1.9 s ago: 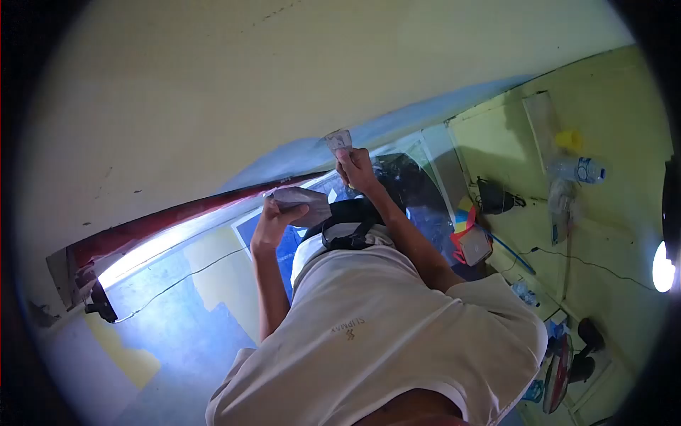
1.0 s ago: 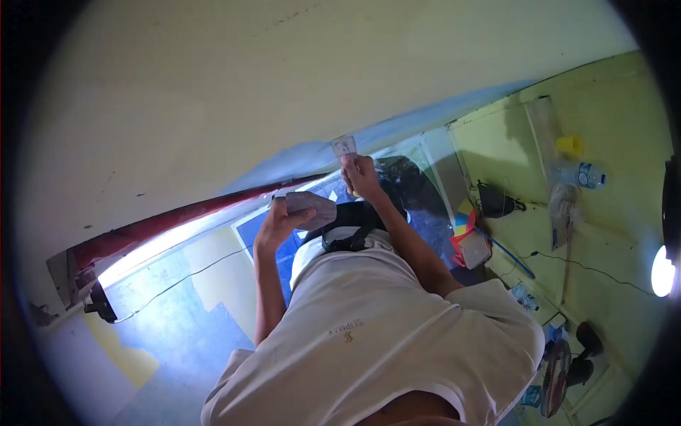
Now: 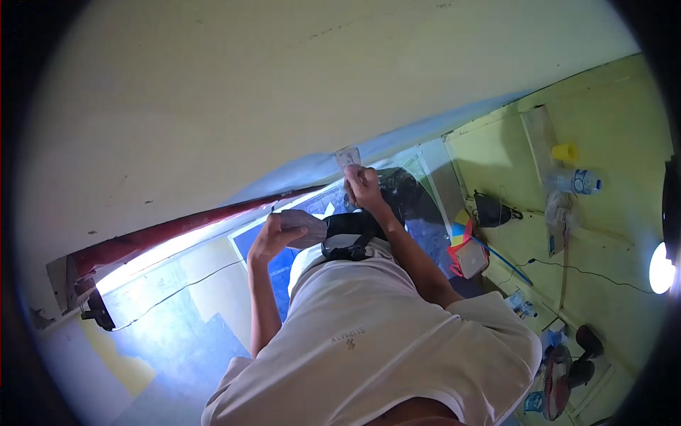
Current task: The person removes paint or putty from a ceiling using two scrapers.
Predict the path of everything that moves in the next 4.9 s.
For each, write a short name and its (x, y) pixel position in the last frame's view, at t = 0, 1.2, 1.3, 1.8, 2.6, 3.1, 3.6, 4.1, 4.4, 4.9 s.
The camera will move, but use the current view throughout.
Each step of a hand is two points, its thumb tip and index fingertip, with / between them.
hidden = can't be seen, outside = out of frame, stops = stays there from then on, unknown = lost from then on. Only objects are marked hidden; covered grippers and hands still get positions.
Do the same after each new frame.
wide gray scraping sheet: (301, 228) (304, 224) (304, 223) (303, 223) (298, 213) (301, 216) (300, 217) stops
left hand: (305, 232)/(303, 218) (310, 226)/(310, 214) (309, 226)/(309, 214) (307, 227)/(306, 216) (301, 214)/(300, 202) (306, 216)/(304, 206) (305, 220)/(301, 210) stops

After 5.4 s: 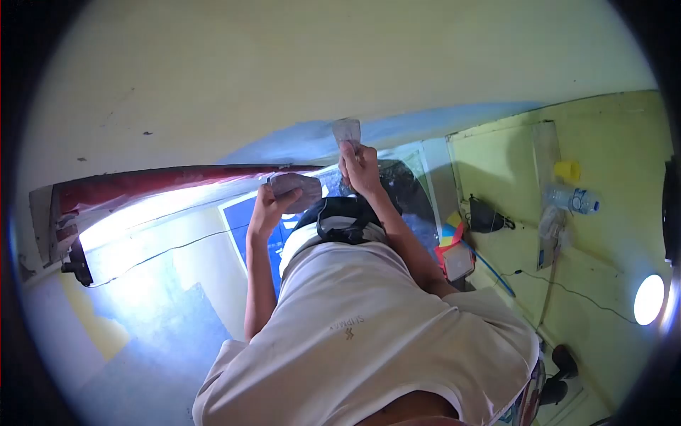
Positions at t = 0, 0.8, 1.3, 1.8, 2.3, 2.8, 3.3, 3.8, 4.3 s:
metal putty knife with yellow handle: (348, 135) (343, 134) (341, 135) (339, 134) (338, 136) (335, 136) (326, 137) (302, 143) (290, 143)
wide gray scraping sheet: (296, 192) (292, 194) (291, 192) (291, 191) (288, 191) (279, 189) (280, 190) (284, 192) (282, 214)
left hand: (299, 192)/(299, 183) (297, 196)/(295, 185) (295, 193)/(296, 184) (295, 192)/(295, 183) (292, 189)/(293, 181) (283, 188)/(283, 180) (284, 190)/(285, 184) (287, 192)/(289, 187) (283, 213)/(282, 204)
right hand: (343, 142)/(344, 167) (339, 141)/(341, 170) (339, 145)/(341, 172) (335, 141)/(337, 169) (332, 143)/(335, 171) (329, 144)/(333, 172) (322, 144)/(325, 173) (298, 151)/(304, 179) (285, 155)/(292, 179)

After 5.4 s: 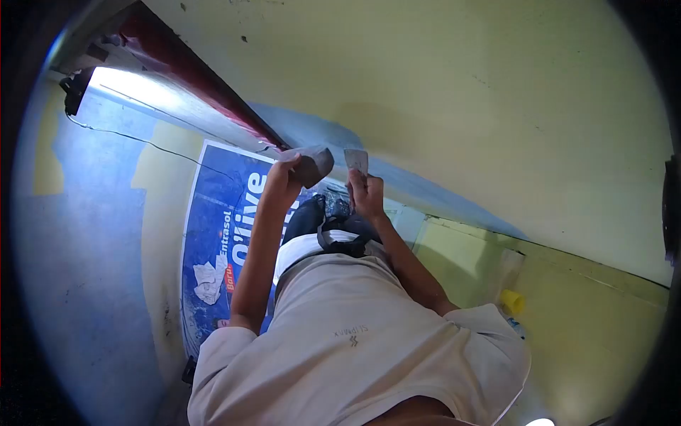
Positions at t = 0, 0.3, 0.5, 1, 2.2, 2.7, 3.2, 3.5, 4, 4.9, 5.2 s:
metal putty knife with yellow handle: (358, 165) (387, 181) (393, 180) (380, 185) (351, 149) stops
wide gray scraping sheet: (310, 165) (310, 146) (338, 161) (329, 156) (285, 178) (284, 171) (288, 169) (288, 170) (286, 169) (293, 167) (294, 169)
left hand: (299, 156)/(306, 152) (291, 136)/(303, 125) (325, 148)/(334, 148) (317, 139)/(328, 139) (274, 162)/(281, 162) (274, 155)/(281, 153) (286, 158)/(289, 153) (290, 159)/(292, 153) (288, 158)/(291, 151) (294, 159)/(297, 153) (296, 161)/(299, 156)
right hand: (351, 172)/(350, 188) (381, 184)/(377, 200) (387, 186)/(383, 201) (373, 192)/(373, 203) (341, 158)/(334, 174) (337, 161)/(329, 177) stops

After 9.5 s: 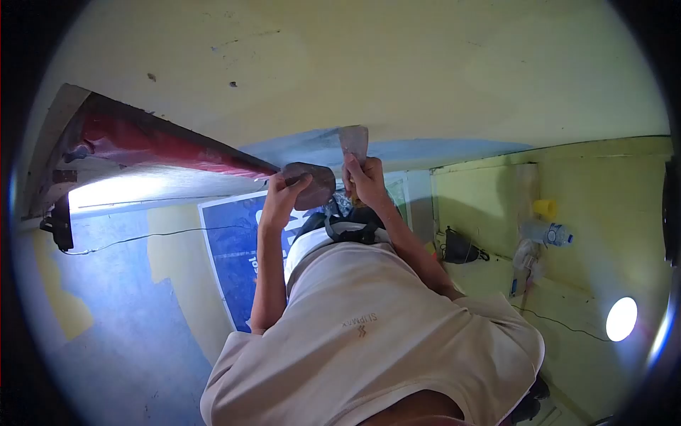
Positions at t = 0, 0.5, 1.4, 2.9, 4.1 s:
metal putty knife with yellow handle: (354, 145) (354, 145) (377, 151) stops
wide gray scraping sheet: (309, 185) (311, 182) (323, 178) (325, 192) (322, 189)
left hand: (309, 178)/(312, 173) (311, 173)/(314, 171) (318, 165)/(323, 164) (322, 184)/(324, 182) (321, 179)/(323, 180)
right hand: (348, 157)/(349, 182) (348, 156)/(350, 180) (369, 162)/(373, 182) (370, 163)/(369, 173) (373, 160)/(367, 179)

